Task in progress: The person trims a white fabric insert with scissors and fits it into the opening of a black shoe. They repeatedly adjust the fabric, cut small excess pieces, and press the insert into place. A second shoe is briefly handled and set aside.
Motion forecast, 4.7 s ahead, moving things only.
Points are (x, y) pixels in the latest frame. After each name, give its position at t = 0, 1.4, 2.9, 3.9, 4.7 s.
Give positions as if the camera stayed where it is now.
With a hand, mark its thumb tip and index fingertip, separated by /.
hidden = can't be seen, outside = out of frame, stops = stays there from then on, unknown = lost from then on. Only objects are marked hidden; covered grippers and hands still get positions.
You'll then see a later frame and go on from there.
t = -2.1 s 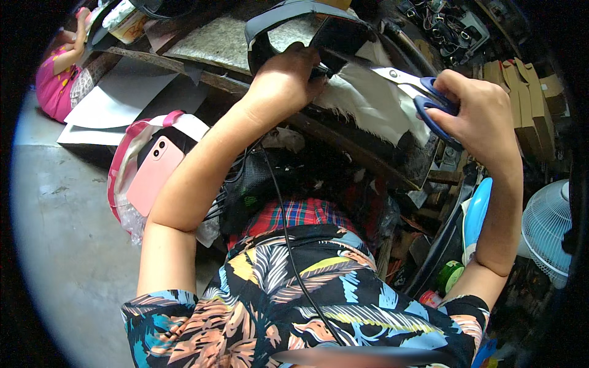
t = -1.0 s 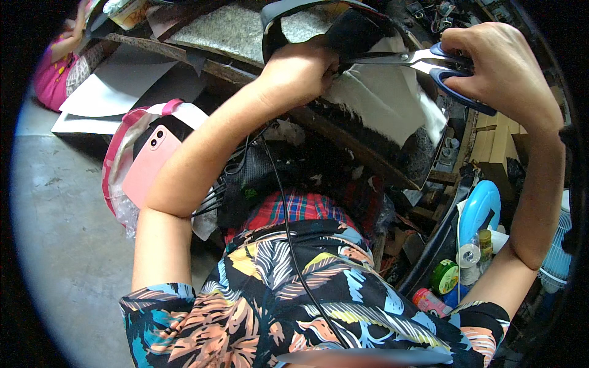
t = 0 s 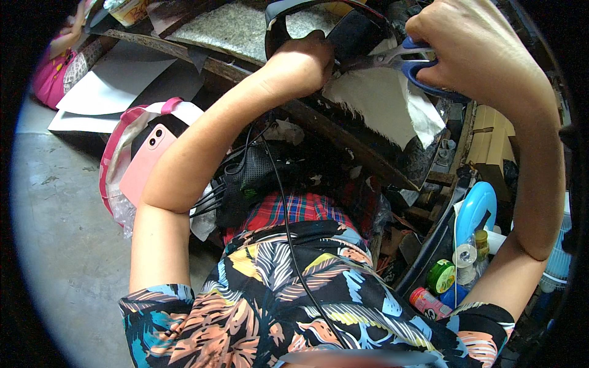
blue-handled scissors: (398, 60) (402, 68) (413, 84) (407, 70) (397, 68)
black shoe upper: (331, 24) (336, 25) (340, 34) stops
white fabric insert: (382, 99) (382, 101) (368, 122) (373, 123) (378, 119)
left hand: (329, 63)/(325, 53) (323, 68)/(330, 62) (318, 78)/(323, 73) stops
right hand: (435, 74)/(447, 53) (435, 76)/(436, 57) (446, 89)/(460, 77) (452, 90)/(464, 69) (431, 82)/(445, 59)

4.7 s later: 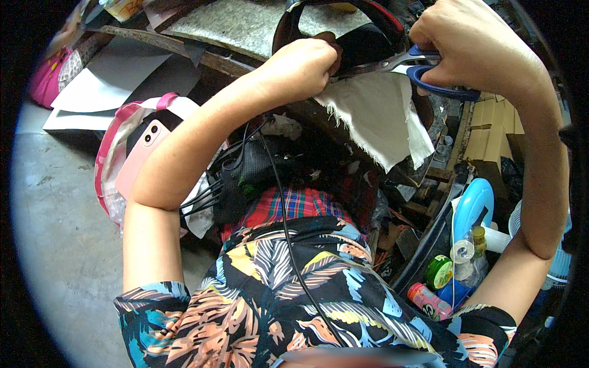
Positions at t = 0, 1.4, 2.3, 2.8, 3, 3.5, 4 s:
blue-handled scissors: (401, 63) (441, 67) stops
black shoe upper: (342, 29) (339, 33) (344, 35) (351, 29) stops
white fabric insert: (377, 114) (368, 115) (388, 87) (389, 86) (389, 86) (372, 95) (368, 95)
left hand: (320, 70)/(324, 69) (326, 75)/(325, 66) (310, 77)/(305, 71) (329, 53)/(325, 50) (323, 64)/(321, 53) (319, 86)/(333, 71) (308, 94)/(330, 73)
right hand: (433, 78)/(447, 56) (451, 71)/(455, 66) (343, 104)/(338, 84) (343, 84)/(343, 72) (345, 90)/(342, 72) (359, 84)/(347, 62) (361, 83)/(352, 66)

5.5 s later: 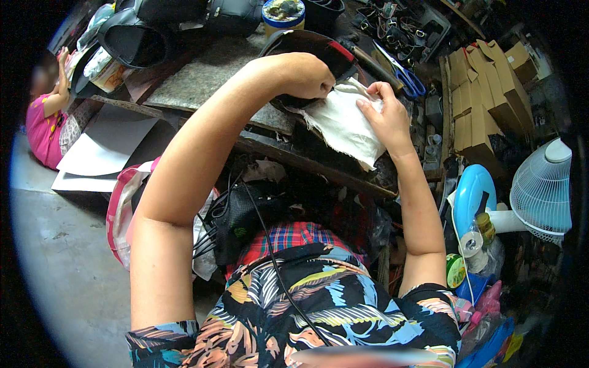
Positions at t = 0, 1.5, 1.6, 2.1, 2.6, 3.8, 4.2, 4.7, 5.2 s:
black shoe upper: (315, 52) (306, 62) (306, 62) (307, 61) (307, 62) (308, 61) (308, 47) (318, 72) (318, 72)
white fabric insert: (342, 121) (346, 132) (349, 130) (347, 133) (346, 134) (347, 133) (362, 121) (357, 126) (357, 126)
blue glue jar lid: (283, 11) (283, 11) (283, 11) (283, 11) (283, 11) (283, 11) (283, 11) (289, 4) outside
left hand: (319, 98)/(320, 89) (348, 99)/(344, 65) (348, 99)/(344, 65) (349, 100)/(342, 66) (348, 99)/(348, 78) (345, 98)/(350, 87) (355, 77)/(359, 72) (305, 9)/outside (296, 1)/outside
right hand: (359, 100)/(370, 89) (362, 74)/(364, 73) (379, 60)/(383, 61) (352, 85)/(360, 77) (360, 80)/(362, 68) (365, 76)/(367, 66) (366, 69)/(361, 60) (314, 24)/(306, 5) (304, 20)/(290, 19)

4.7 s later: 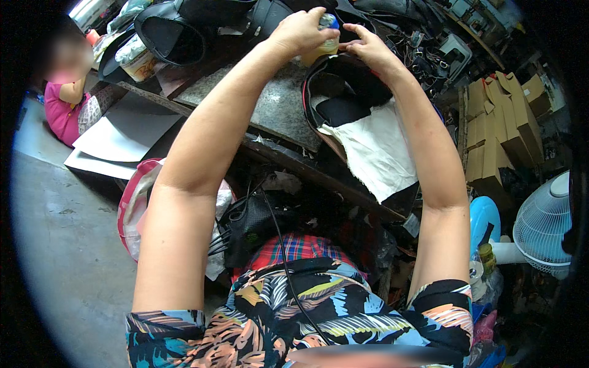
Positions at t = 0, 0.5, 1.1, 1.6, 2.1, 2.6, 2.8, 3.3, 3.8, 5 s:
black shoe upper: (346, 92) (346, 92) (346, 92) (337, 95) (351, 62) (336, 72) (336, 72) (336, 71) (335, 73) (342, 71)
white fabric insert: (375, 149) (375, 149) (375, 149) (363, 160) (377, 137) (366, 150) (364, 151) (363, 152) (364, 153) (371, 155)
left hand: (341, 32)/(325, 8) (333, 23)/(313, 9) (334, 49)/(334, 31) (304, 125)/(313, 117) (357, 90)/(374, 87) (371, 91)/(369, 87) (367, 90)/(368, 82) (365, 83)/(369, 79) (363, 83)/(369, 79) (385, 89)/(392, 84)
right hand: (346, 47)/(340, 27) (338, 42)/(324, 39) (389, 29)/(369, 22) (368, 128)/(354, 109) (396, 109)/(404, 90) (388, 110)/(385, 100) (369, 113)/(377, 104) (365, 112)/(372, 97) (368, 122)/(370, 108) (380, 128)/(384, 122)

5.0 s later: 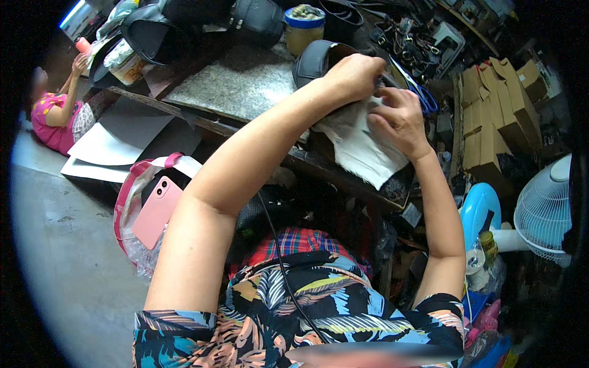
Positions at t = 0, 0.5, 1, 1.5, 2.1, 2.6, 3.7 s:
black shoe upper: (329, 61) (337, 78) (337, 78) (337, 78) (317, 82) stops
white fabric insert: (363, 144) (372, 132) (372, 132) (372, 132) (350, 138) (362, 128) (352, 135)
blue glue jar lid: (305, 16) (313, 15) (314, 9) (317, 17) hidden hidden hidden
left hand: (375, 76)/(381, 71) (317, 20)/(315, 2) (307, 13)/(304, 2) (312, 24)/(316, 13) (294, 123)/(292, 113) (298, 134)/(291, 121) (295, 138)/(298, 131)
right hand: (371, 116)/(375, 110) (376, 35)/(370, 24) (333, 30)/(325, 24) (357, 34)/(344, 38) (351, 126)/(335, 99) (336, 141)/(332, 119) (338, 130)/(336, 108)

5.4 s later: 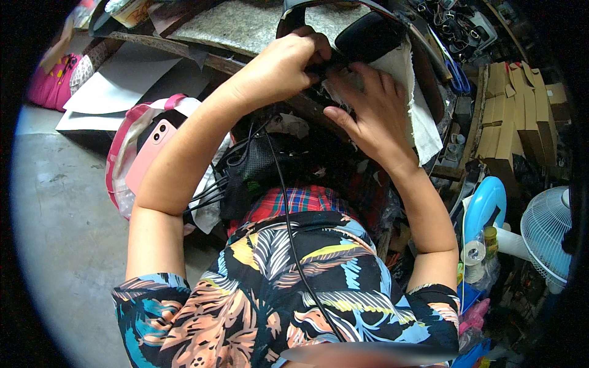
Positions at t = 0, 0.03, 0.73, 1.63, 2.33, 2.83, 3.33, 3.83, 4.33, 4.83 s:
left hand: (308, 68)/(320, 52) (308, 69)/(320, 53) (325, 68)/(318, 61) (329, 64)/(327, 54) (313, 65)/(317, 63) (314, 65)/(308, 56) (319, 66)/(311, 58) (332, 68)/(328, 58) (337, 61)/(338, 56) (338, 64)/(339, 57)
right hand: (325, 109)/(336, 72) (325, 112)/(333, 76) (347, 94)/(354, 69) (330, 118)/(336, 86) (362, 90)/(358, 73) (340, 98)/(342, 72) (344, 106)/(341, 81) (349, 97)/(348, 77) (329, 115)/(327, 86) (328, 96)/(349, 61)

